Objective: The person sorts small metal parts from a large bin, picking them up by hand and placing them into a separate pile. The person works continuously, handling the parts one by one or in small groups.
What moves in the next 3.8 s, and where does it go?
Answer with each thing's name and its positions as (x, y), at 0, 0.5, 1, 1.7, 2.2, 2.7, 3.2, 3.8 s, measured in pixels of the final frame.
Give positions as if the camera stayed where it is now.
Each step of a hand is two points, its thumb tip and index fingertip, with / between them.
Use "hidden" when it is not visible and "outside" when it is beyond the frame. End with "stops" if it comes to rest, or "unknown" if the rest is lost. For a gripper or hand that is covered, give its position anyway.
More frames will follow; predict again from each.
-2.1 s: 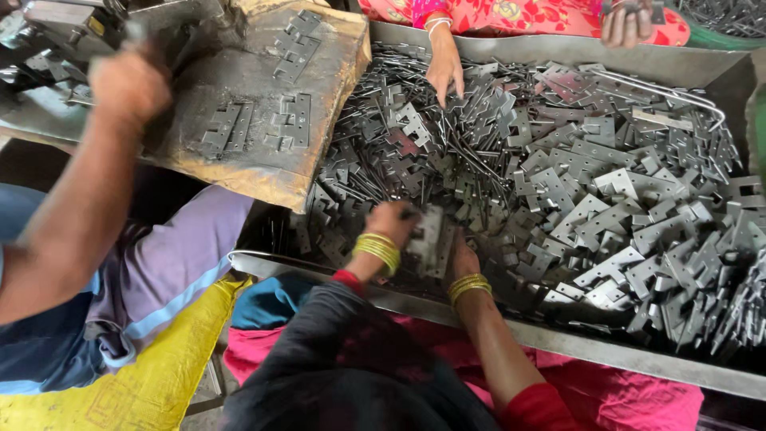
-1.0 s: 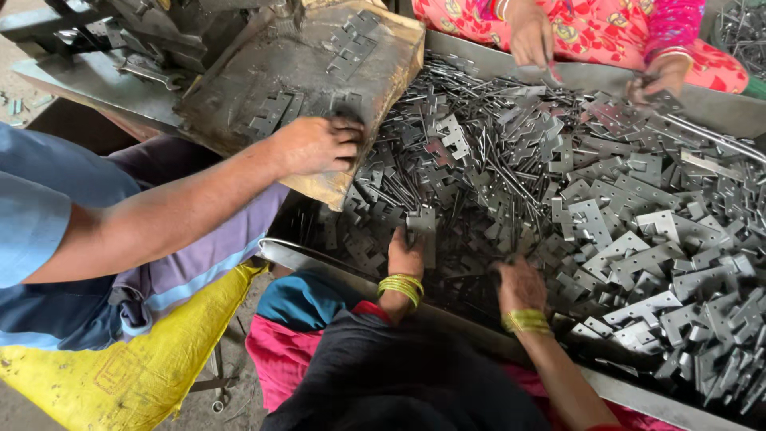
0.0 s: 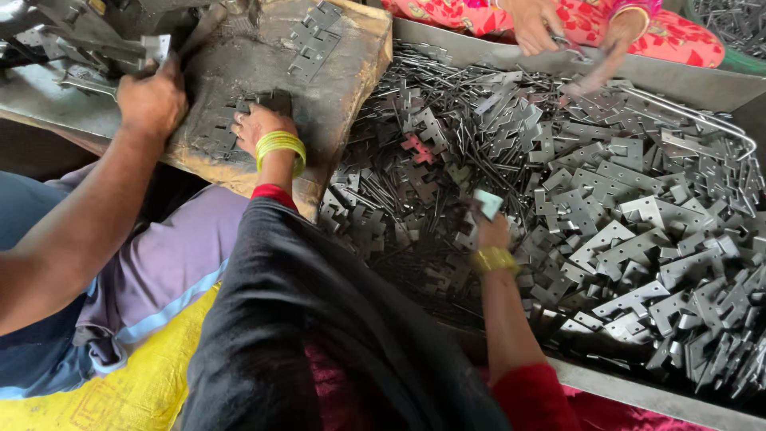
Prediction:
steel hinge: (485, 204) hidden hidden (432, 238) (403, 220) (331, 92) (315, 91) hidden
steel hinge: hidden hidden hidden hidden hidden hidden (487, 238) (494, 259)
left hand: (271, 115)/(251, 101) (425, 174)/(422, 160) (420, 169)/(418, 149) (423, 251)/(402, 230) (396, 220)/(388, 207) (325, 102)/(311, 93) (445, 271)/(449, 246) (456, 261)/(439, 241)
right hand: (467, 210)/(468, 210) (461, 226)/(469, 226) (474, 263)/(474, 266) (442, 232)/(442, 228) (490, 256)/(493, 249) (490, 253)/(486, 243) (470, 247)/(486, 233) (503, 233)/(503, 232)

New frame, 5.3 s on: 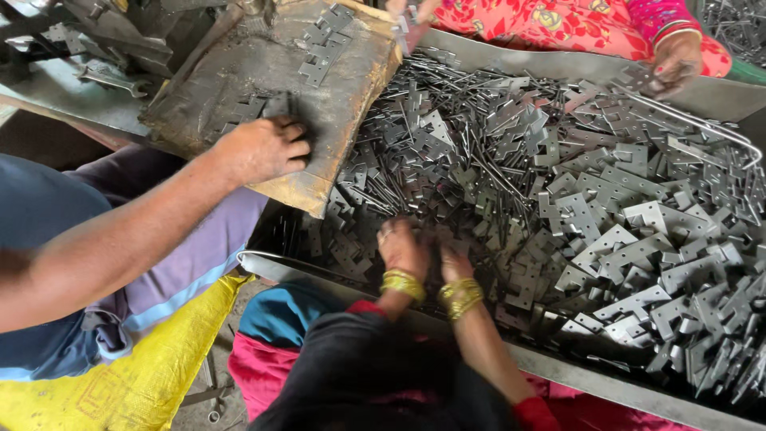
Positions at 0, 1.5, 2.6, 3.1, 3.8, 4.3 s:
steel hinge: (431, 236) hidden (423, 235) (340, 149) (290, 123) (290, 123)
left hand: (426, 234)/(409, 225) (386, 225)/(388, 204) (420, 239)/(417, 232) (339, 166)/(331, 155) (343, 192)/(337, 174) (461, 235)/(461, 227)
right hand: (440, 230)/(433, 239) (427, 217)/(433, 206) (546, 210)/(568, 215) (460, 273)/(446, 252) (423, 217)/(432, 217) (539, 254)/(536, 251)

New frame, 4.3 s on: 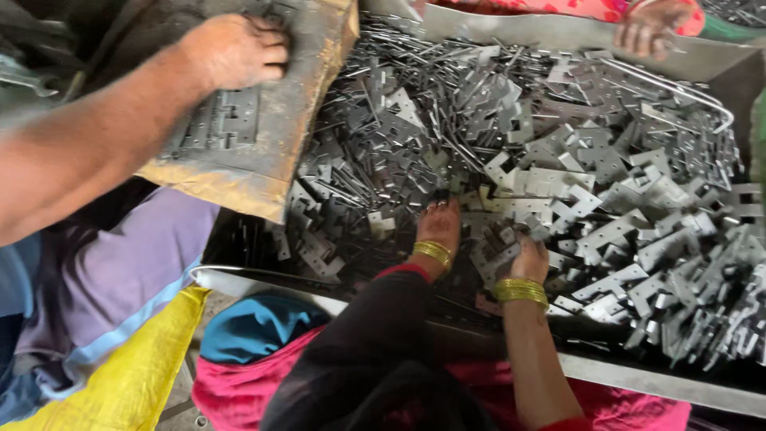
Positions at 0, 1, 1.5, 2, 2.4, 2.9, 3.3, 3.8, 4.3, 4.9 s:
steel hinge: (497, 251) (440, 248) (390, 223) (348, 229) (329, 176) (266, 80) hidden hidden hidden hidden
steel hinge: hidden hidden hidden hidden hidden (521, 201) (423, 233) (428, 228) (396, 219) (354, 181)
left hand: (436, 214)/(436, 206) (347, 223)/(352, 205) (383, 241)/(367, 224) (351, 238)/(345, 223) (328, 191)/(309, 170) (325, 169)/(321, 158) (311, 196)/(313, 203) (303, 205)/(296, 205) (400, 232)/(378, 205) (356, 190)/(346, 177)
right hand: (515, 228)/(512, 224) (437, 242)/(451, 246) (400, 218)/(397, 228) (429, 208)/(428, 194) (412, 188)/(418, 187) (498, 197)/(505, 194) (417, 229)/(421, 233) (421, 230)/(424, 232) (415, 214)/(407, 234) (456, 210)/(472, 186)

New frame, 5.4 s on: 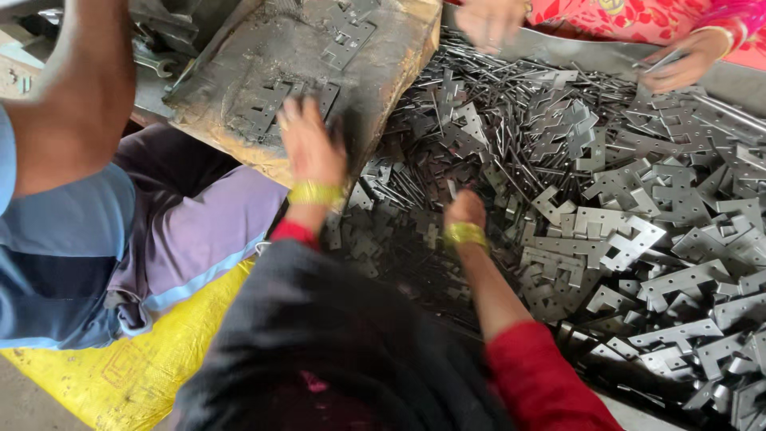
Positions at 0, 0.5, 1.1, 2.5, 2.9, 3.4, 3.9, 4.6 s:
steel hinge: hidden hidden (436, 215) (362, 94) (349, 89) (349, 89) (349, 89) hidden
steel hinge: hidden hidden hidden hidden hidden (464, 224) (429, 225) hidden
left hand: (337, 133)/(314, 97) (420, 215)/(418, 204) (438, 199)/(436, 183) (359, 115)/(343, 85) (364, 140)/(345, 116) (344, 232)/(345, 227) (419, 241)/(412, 231) (369, 229)/(366, 228)
right hand: (445, 200)/(450, 199) (520, 198)/(526, 190) (486, 218)/(495, 226) (478, 264)/(479, 239) (464, 241)/(462, 227) (463, 202)/(461, 201) (434, 216)/(439, 205) (421, 235)/(421, 226)

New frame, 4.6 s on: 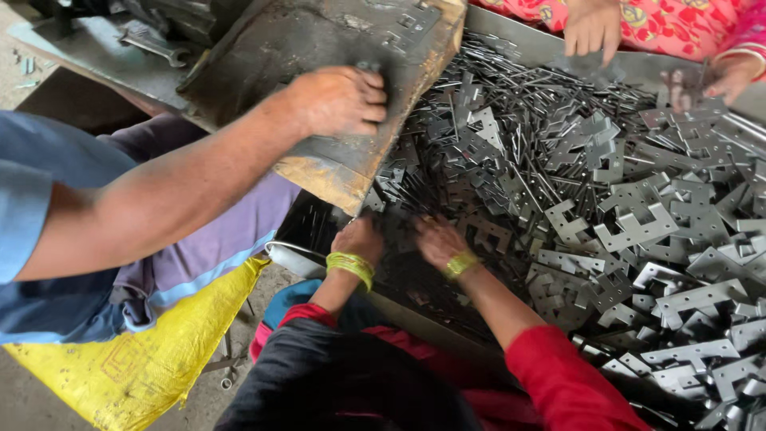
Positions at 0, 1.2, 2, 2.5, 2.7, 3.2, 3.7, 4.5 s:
steel hinge: hidden hidden (482, 256) (426, 235) (422, 230) (349, 96) (346, 108) (346, 108)
left hand: (377, 229)/(373, 228) (419, 204)/(405, 185) (473, 216)/(465, 212) (430, 234)/(423, 222) (423, 228)/(414, 214) (362, 108)/(339, 69) (456, 277)/(469, 250) (427, 209)/(427, 207)
right hand: (429, 238)/(429, 229) (505, 256)/(524, 266) (512, 243)/(485, 249) (470, 215)/(482, 210) (484, 232)/(488, 218) (516, 275)/(516, 261) (497, 249)/(489, 242) (517, 250)/(518, 257)

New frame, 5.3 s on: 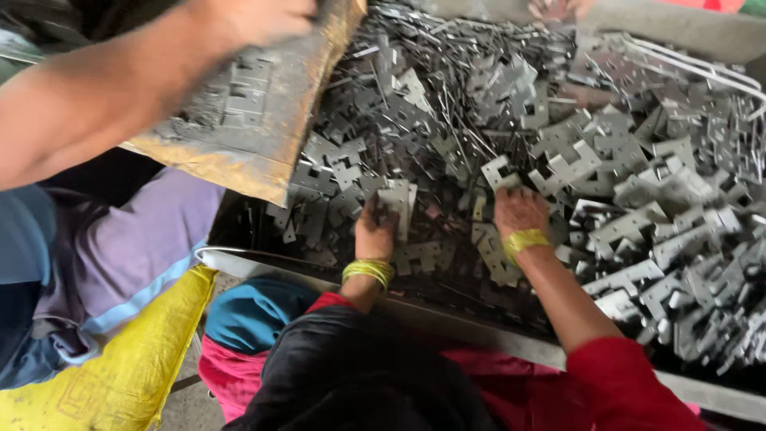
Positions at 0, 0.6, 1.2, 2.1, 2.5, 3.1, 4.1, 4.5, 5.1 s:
steel hinge: (395, 206) (314, 165) (217, 71) hidden hidden (200, 84) stops
steel hinge: hidden hidden hidden hidden (433, 214) (399, 203) (279, 79) stops
dark steel hinge leaf: hidden hidden hidden hidden hidden hidden (447, 227) (477, 228) (453, 241)
left hand: (397, 215)/(381, 194) (316, 172)/(302, 147) (237, 88)/(185, 65) (411, 238)/(403, 212) (405, 227)/(403, 219) (392, 194)/(389, 183) (436, 249)/(427, 188) (406, 236)/(417, 220) (427, 246)/(424, 241)
right hand: (497, 205)/(500, 193) (436, 239)/(438, 217) (430, 188)/(437, 186) (457, 215)/(439, 211) (434, 205)/(435, 198) (521, 211)/(517, 209) (456, 239)/(451, 220) (466, 225)/(488, 218) (454, 241)/(458, 252)

